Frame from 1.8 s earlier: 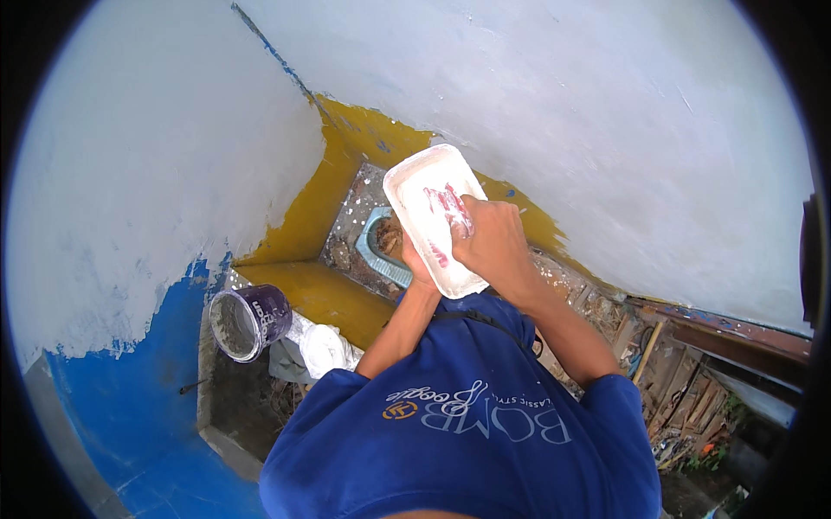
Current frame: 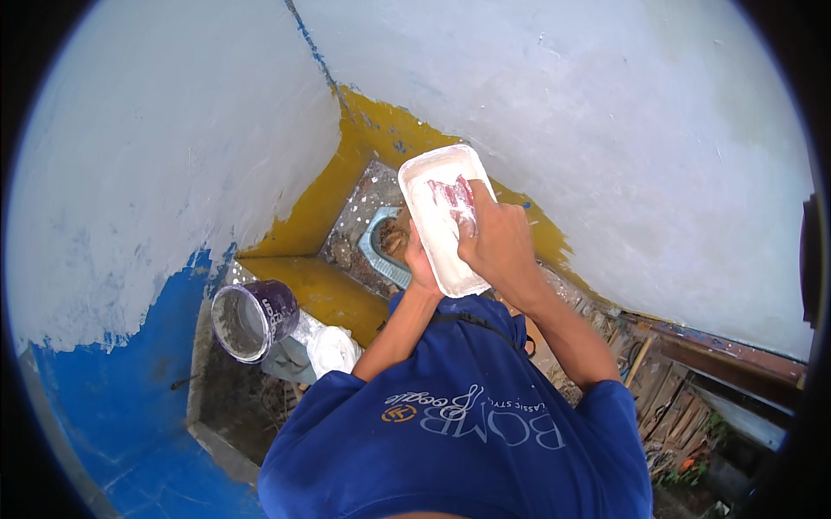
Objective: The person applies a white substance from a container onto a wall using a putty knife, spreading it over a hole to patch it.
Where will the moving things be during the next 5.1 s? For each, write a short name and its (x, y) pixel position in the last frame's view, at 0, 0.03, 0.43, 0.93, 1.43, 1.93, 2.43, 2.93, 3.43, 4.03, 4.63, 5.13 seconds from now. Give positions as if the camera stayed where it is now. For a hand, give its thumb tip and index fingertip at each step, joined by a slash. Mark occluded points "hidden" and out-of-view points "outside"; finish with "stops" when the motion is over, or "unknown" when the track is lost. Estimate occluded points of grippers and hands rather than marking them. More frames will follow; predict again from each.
white rectangular putty container: (448, 218) (448, 217) (447, 222) (448, 218) (448, 212) (450, 220) (451, 220) (441, 221) (444, 227) (466, 237) (453, 224) (449, 222)
red putty knife: (454, 202) (442, 217) (450, 194) (441, 212) (455, 210) (487, 199) (473, 206) (459, 205) (468, 213) (556, 219) (526, 243) (579, 213)
left hand: (407, 220)/(442, 193) (406, 220)/(441, 193) (408, 221)/(440, 196) (410, 219)/(441, 193) (406, 216)/(440, 191) (405, 220)/(442, 193) (407, 221)/(442, 193) (401, 221)/(434, 193) (406, 231)/(435, 202) (422, 234)/(456, 204) (417, 220)/(452, 198) (407, 222)/(441, 198)
right hand: (464, 226)/(465, 193) (462, 228)/(462, 195) (461, 220)/(465, 186) (459, 232)/(460, 202) (470, 227)/(468, 201) (490, 213)/(494, 190) (481, 225)/(485, 196) (469, 223)/(471, 196) (478, 233)/(481, 206) (565, 223)/(568, 206) (532, 271)/(511, 261) (584, 243)/(582, 212)

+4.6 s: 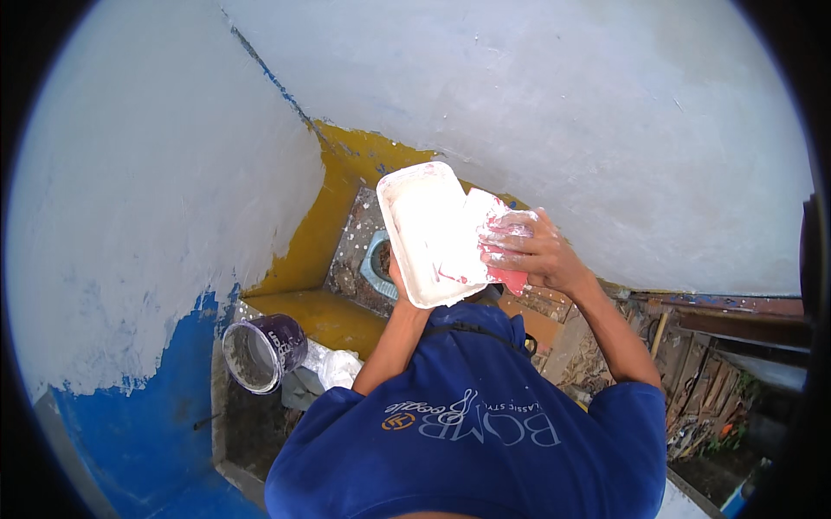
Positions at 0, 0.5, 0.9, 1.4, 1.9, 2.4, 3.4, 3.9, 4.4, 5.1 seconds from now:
white rectangular putty container: (432, 234) (428, 231) (435, 227) (442, 236) (441, 238) (441, 237) (441, 233) (452, 240) (363, 255) (358, 269)
red putty knife: (500, 237) (547, 198) (503, 218) (457, 217) (449, 234) (453, 228) (435, 240) (473, 239) (506, 218) (525, 187)
right hand: (512, 264)/(487, 257) (558, 227)/(548, 196) (512, 239)/(514, 223) (467, 227)/(468, 218) (460, 250)/(458, 224) (466, 243)/(463, 225) (449, 257)/(449, 243) (479, 234)/(470, 225) (512, 225)/(511, 218) (532, 195)/(534, 191)

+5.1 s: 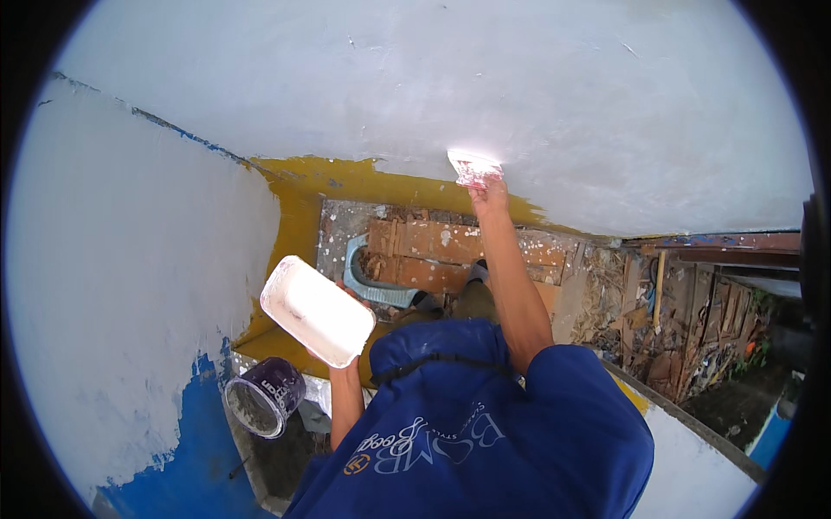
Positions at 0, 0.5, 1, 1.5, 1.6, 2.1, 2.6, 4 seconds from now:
white rectangular putty container: (318, 311) (324, 316) (317, 315) (322, 312) (320, 312) (314, 320) (323, 313) (335, 311)
red putty knife: (475, 169) (465, 168) (468, 186) (466, 186) (469, 165) (466, 184) (480, 170) (503, 194)
right hand: (485, 176)/(487, 170) (484, 168)/(484, 168) (474, 190)/(473, 186) (475, 183)/(475, 179) (485, 167)/(487, 166) (472, 189)/(475, 183) (486, 179)/(486, 168) (514, 195)/(512, 189)

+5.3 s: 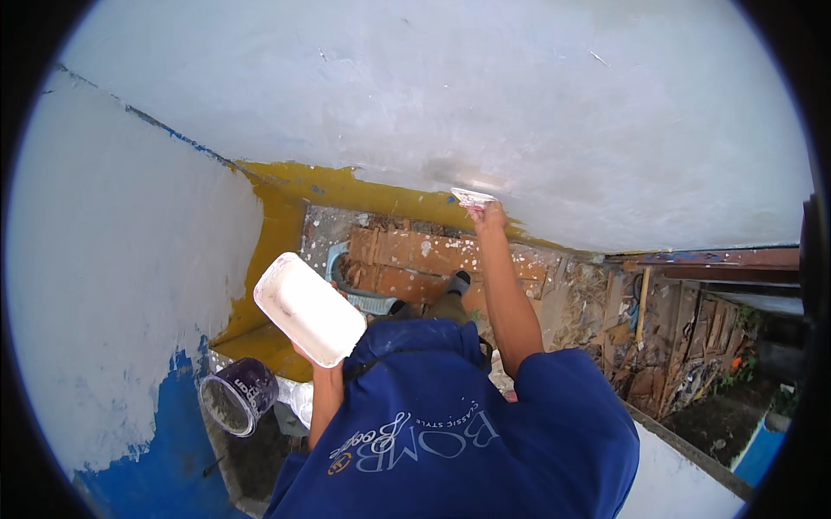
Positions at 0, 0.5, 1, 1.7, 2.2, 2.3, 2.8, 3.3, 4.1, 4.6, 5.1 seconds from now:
white rectangular putty container: (309, 310) (303, 309) (314, 305) (314, 305) (322, 299) (323, 299) (312, 311) (315, 303) (317, 300) (319, 297) (324, 298)
red putty knife: (474, 200) (477, 204) (500, 188) (480, 209) (482, 194) (483, 191) (457, 205) (455, 187) (507, 179) (490, 194) (528, 187)
left hand: (285, 324)/(310, 286) (280, 319)/(306, 283) (289, 318)/(314, 279) (290, 317)/(314, 279) (299, 317)/(325, 275) (300, 314)/(325, 276) (288, 320)/(313, 283) (288, 313)/(315, 278) (295, 312)/(319, 276) (296, 305)/(320, 271) (301, 312)/(324, 275)
right hand: (487, 197)/(484, 194) (487, 211)/(486, 204) (507, 200)/(508, 192) (490, 211)/(488, 204) (487, 200)/(489, 192) (490, 198)/(491, 191) (462, 213)/(461, 208) (460, 197)/(459, 189) (518, 193)/(519, 190) (499, 201)/(499, 193) (532, 203)/(531, 195)

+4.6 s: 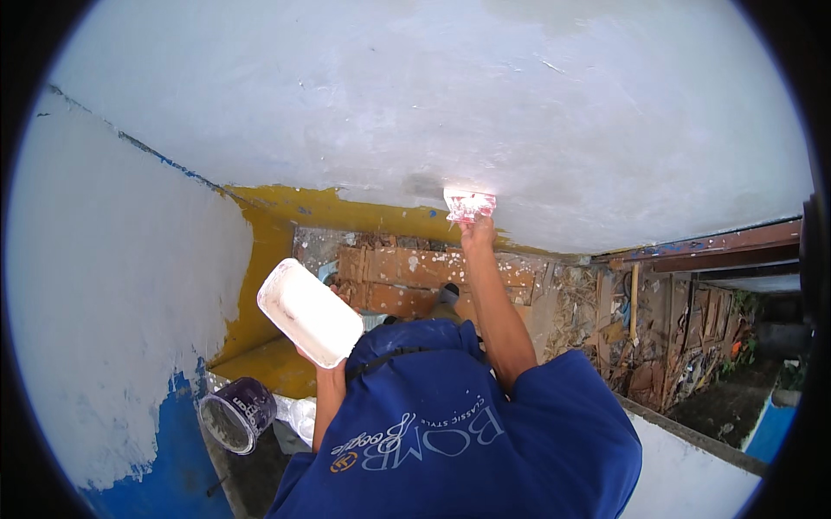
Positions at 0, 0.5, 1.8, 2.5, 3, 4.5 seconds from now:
white rectangular putty container: (310, 313) (315, 314) (301, 330) (303, 331) (302, 327) (305, 321)
red putty knife: (470, 205) (505, 195) (423, 198) (430, 178) (425, 200) (444, 168)
left hand: (289, 321)/(310, 288) (294, 328)/(315, 292) (279, 339)/(298, 306) (284, 348)/(302, 308) (281, 340)/(299, 304) (285, 340)/(303, 300)
right hand: (479, 211)/(478, 203) (509, 210)/(508, 202) (429, 204)/(430, 197) (448, 182)/(448, 180) (435, 205)/(434, 197) (463, 180)/(459, 174)

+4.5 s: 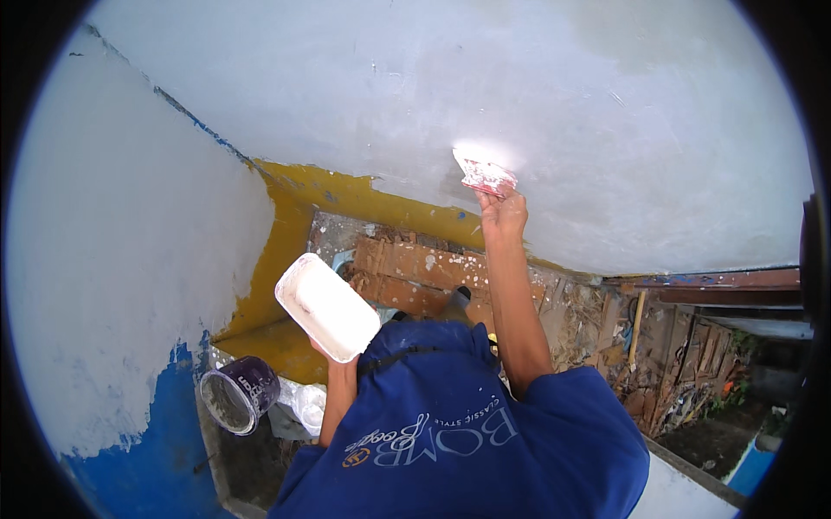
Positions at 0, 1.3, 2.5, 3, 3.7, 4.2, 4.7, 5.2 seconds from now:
red putty knife: (486, 173) (492, 238) (505, 206) (515, 191) (510, 203) (514, 208) (508, 223) (530, 216)
left hand: (305, 324)/(327, 286) (301, 324)/(329, 289) (315, 309)/(346, 279) (322, 317)/(345, 289) (313, 313)/(341, 281) stops
right hand: (503, 187)/(499, 180) (503, 240)/(501, 232) (518, 218)/(515, 209) (536, 194)/(531, 190) (522, 215)/(520, 207) (529, 213)/(524, 206) (518, 229)/(515, 222) (538, 229)/(536, 220)

